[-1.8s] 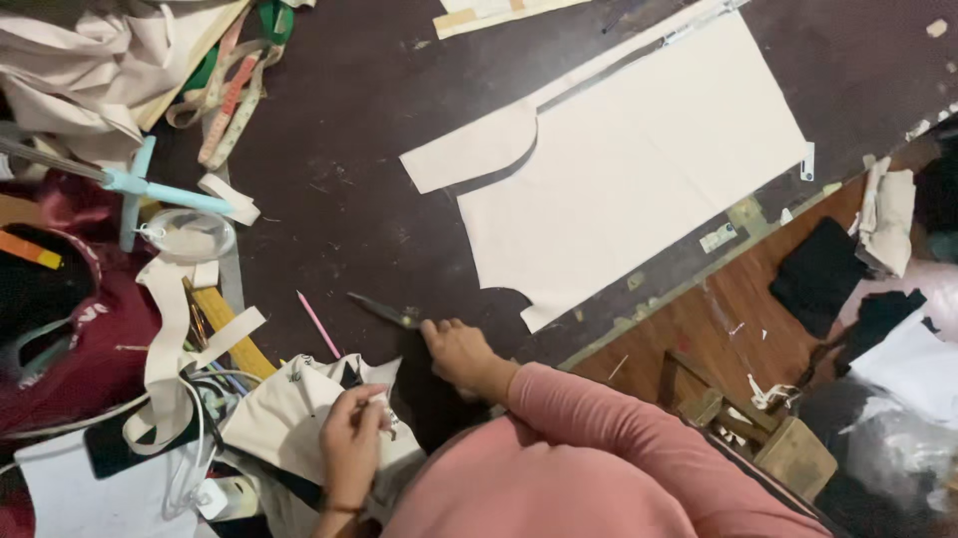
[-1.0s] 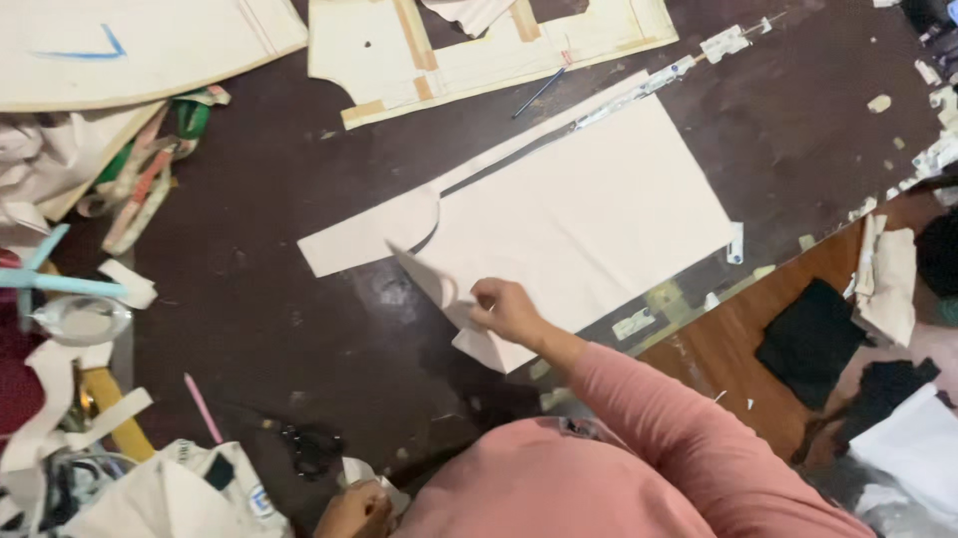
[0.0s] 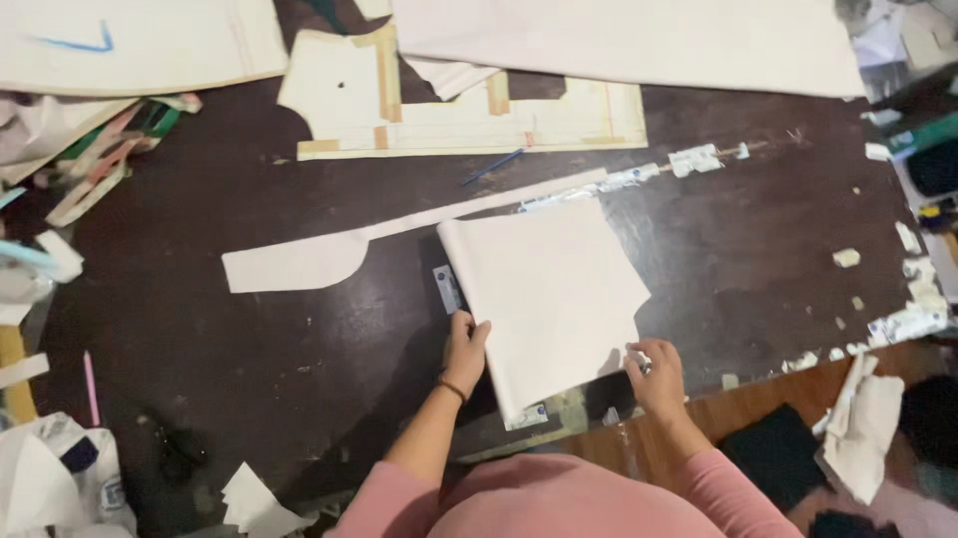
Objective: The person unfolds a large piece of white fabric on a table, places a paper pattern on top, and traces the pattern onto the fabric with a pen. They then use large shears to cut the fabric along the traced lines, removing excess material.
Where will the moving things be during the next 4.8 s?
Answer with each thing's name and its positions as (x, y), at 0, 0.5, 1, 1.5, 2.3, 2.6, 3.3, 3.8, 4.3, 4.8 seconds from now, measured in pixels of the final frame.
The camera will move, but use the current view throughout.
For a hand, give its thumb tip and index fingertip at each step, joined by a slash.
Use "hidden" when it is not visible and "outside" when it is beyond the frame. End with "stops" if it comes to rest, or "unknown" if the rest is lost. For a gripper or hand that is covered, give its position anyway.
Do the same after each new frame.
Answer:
cut white fabric bodice panel: (542, 306) (382, 158) (266, 40) stops
long narrow white fabric offcut: (362, 239) (362, 239) (362, 239) (389, 337) (271, 508) hidden hidden hidden hidden hidden
large folded white fabric: (629, 42) (629, 42) (629, 42) (629, 42) (629, 42) (629, 42) (609, 44) (585, 47) (540, 192) (525, 326)
left hand: (483, 320)/(476, 325) (309, 98)/(279, 69) (284, 120)/(244, 88) (362, 366)/(358, 340) outside (215, 461)/(190, 442) (434, 83)/(405, 93) outside (318, 144)/(309, 138) (263, 447)/(236, 449)
right hand: (627, 358)/(632, 347) (562, 367)/(604, 324) (565, 369)/(608, 324) (557, 371)/(604, 324) (556, 364)/(601, 321) (565, 363)/(601, 315) (649, 289)/(668, 260) (764, 86)/(750, 100) (862, 165)/(870, 172) (655, 356)/(679, 363)

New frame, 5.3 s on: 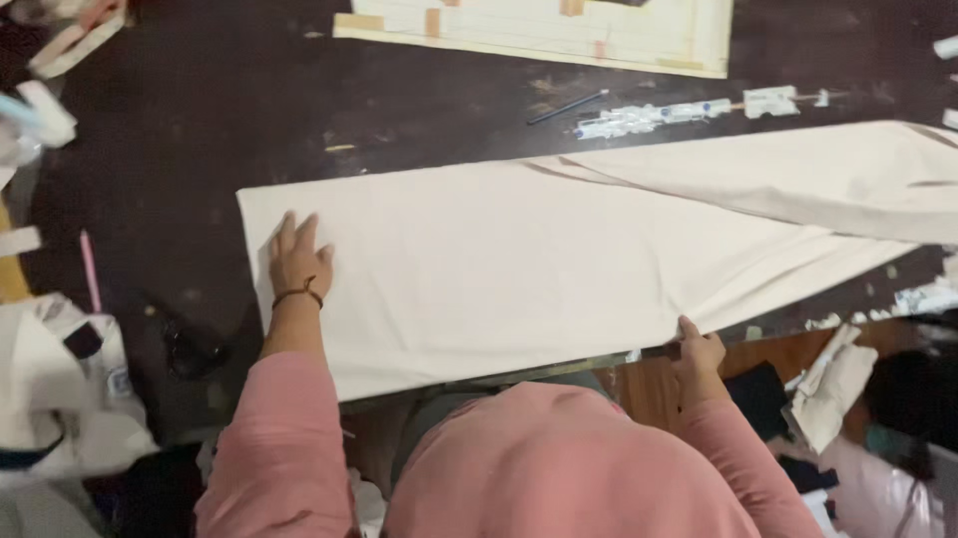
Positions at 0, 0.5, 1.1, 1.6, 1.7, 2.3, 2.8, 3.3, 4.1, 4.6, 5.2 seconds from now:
large folded white fabric: (584, 254) (708, 249) (809, 196) (887, 164) (897, 152) outside (933, 160) (903, 163) (798, 197) (658, 211) (690, 172)
left hand: (324, 253)/(311, 224) (459, 198)/(456, 179) (893, 158)/(902, 141) (927, 134)/(939, 113) outside (763, 212)/(733, 210) (647, 313)/(643, 298) (621, 200)/(587, 196) (446, 234)/(438, 236) (332, 237)/(330, 229) (263, 205)/(245, 198)
right hand: (685, 321)/(697, 333) (762, 311)/(765, 308) (927, 250)/(916, 269) outside outside outside outside outside (827, 199)/(828, 177) (646, 310)/(646, 287) (575, 333)/(572, 310)

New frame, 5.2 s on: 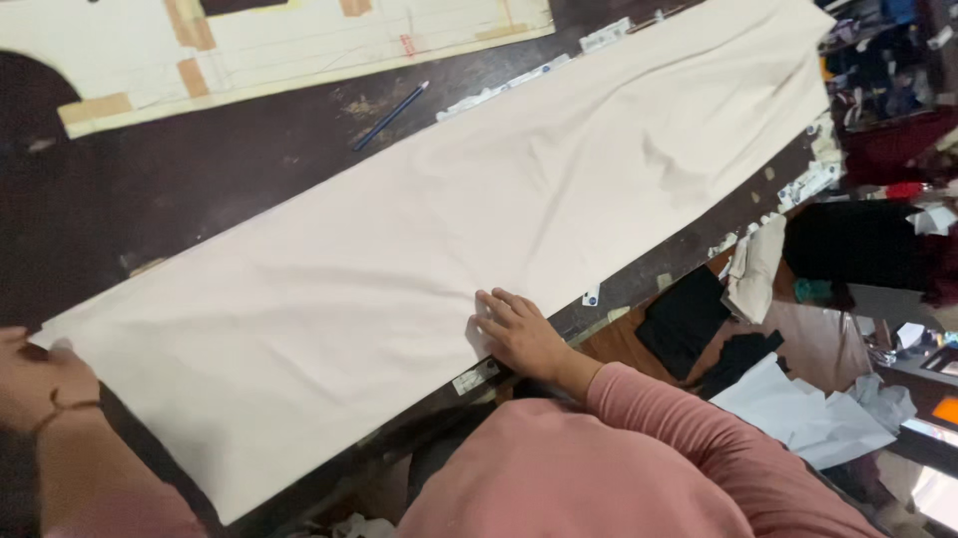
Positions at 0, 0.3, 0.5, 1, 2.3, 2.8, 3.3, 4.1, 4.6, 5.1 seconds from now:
large folded white fabric: (464, 247) (495, 222) (494, 219) (558, 187) (666, 157) (537, 174) (525, 220) (485, 224) (462, 241) (464, 239)
left hand: (64, 337)/(29, 342) (281, 407)/(248, 397) (305, 390)/(276, 378) (622, 90)/(620, 88) outside (768, 48)/(774, 12) (548, 242)/(521, 217) (278, 451)/(249, 467) (217, 470)/(211, 501) (244, 482)/(216, 467)
right hand: (485, 342)/(474, 320) (575, 290)/(567, 283) (688, 230)/(687, 230) (788, 134)/(792, 151) (843, 148)/(855, 145) (811, 150)/(830, 149) (674, 145)/(676, 115) (417, 236)/(411, 196) (353, 245)/(349, 200) (340, 132)/(331, 125)

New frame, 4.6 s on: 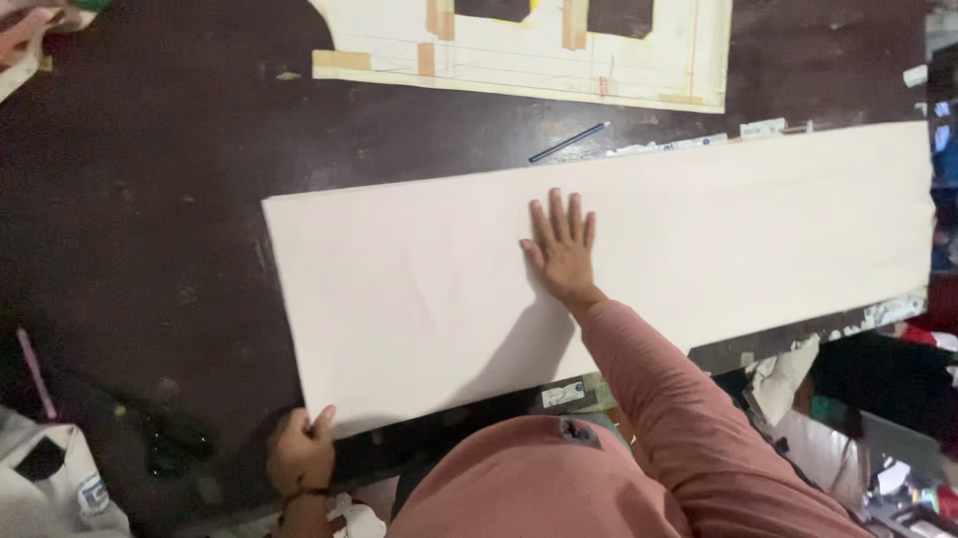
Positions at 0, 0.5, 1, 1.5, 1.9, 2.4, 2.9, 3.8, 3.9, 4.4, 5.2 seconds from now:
taped paper pattern marked M: (546, 45) (546, 45) outside (547, 246) (530, 283) (524, 264) (521, 264) (515, 261) (514, 260) (513, 259) (523, 283)
dark blue pencil: (569, 142) (580, 129) (561, 61) (579, 323) (562, 355) (712, 317) (711, 302) (711, 304) (711, 304) (641, 354) (590, 373)
left hand: (327, 411)/(312, 439) (350, 430)/(330, 408) (390, 463)/(368, 423) (388, 452)/(374, 422) (373, 423)/(360, 415) (343, 400)/(313, 406) (312, 408)/(312, 411) (309, 413)/(303, 414) (308, 408)/(300, 414) (313, 415)/(273, 415) (324, 422)/(303, 390)
right hand: (522, 243)/(533, 203) (549, 143)/(545, 135) (517, 90)/(514, 88) (531, 355)/(519, 341) (521, 387)/(515, 379) (690, 318)/(706, 314) (691, 308)/(699, 307) (686, 310)/(698, 306) (684, 310)/(696, 304) (604, 368)/(580, 349) (554, 412)/(510, 389)

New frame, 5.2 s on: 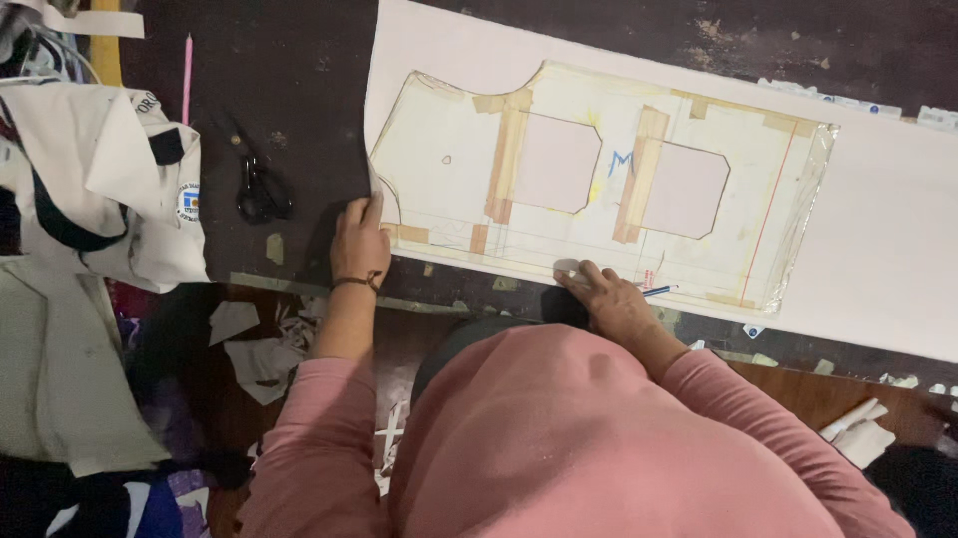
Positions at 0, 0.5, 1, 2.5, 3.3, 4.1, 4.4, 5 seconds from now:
dark blue pencil: (647, 293) (664, 304) (808, 321) (823, 298) (406, 245) (427, 246) (462, 261) (429, 254)
left hand: (385, 234)/(378, 196) (401, 236)/(389, 215) (389, 239)/(380, 229) (392, 249)/(394, 244) (421, 296)/(423, 283) (424, 292)/(429, 274) (419, 232)/(423, 237) (419, 240)/(413, 243)
right hand: (596, 315)/(560, 278) (606, 307)/(589, 281) (781, 311)/(787, 317) (818, 268)/(804, 274) (391, 245)/(389, 231) (411, 244)/(409, 240) (438, 259)/(436, 257) (410, 253)/(417, 248)

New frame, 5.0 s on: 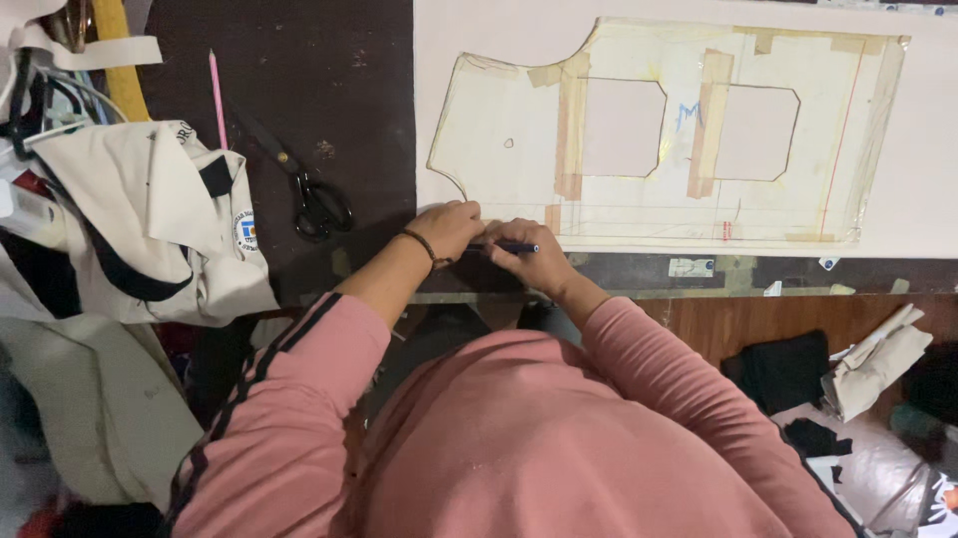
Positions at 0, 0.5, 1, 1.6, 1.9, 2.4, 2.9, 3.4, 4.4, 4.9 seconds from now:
dark blue pencil: (503, 247) (575, 244) (781, 248) (825, 252) (889, 254) outside outside (941, 150) (863, 135) (488, 196)
left hand: (476, 232)/(471, 236) (487, 256)/(501, 239) (473, 261)/(511, 240) (653, 269)/(688, 243) (649, 267)/(682, 244) (736, 228)/(740, 214) (864, 135)/(888, 65) (857, 153)/(883, 67) (681, 197)/(678, 169) (519, 247)/(507, 221)
right hand: (484, 249)/(488, 242) (565, 246)/(567, 239) (764, 251)/(761, 248) (812, 249)/(810, 246) (873, 253)/(871, 252) outside outside (940, 148)/(926, 141) (835, 139)/(832, 138) (486, 208)/(477, 199)

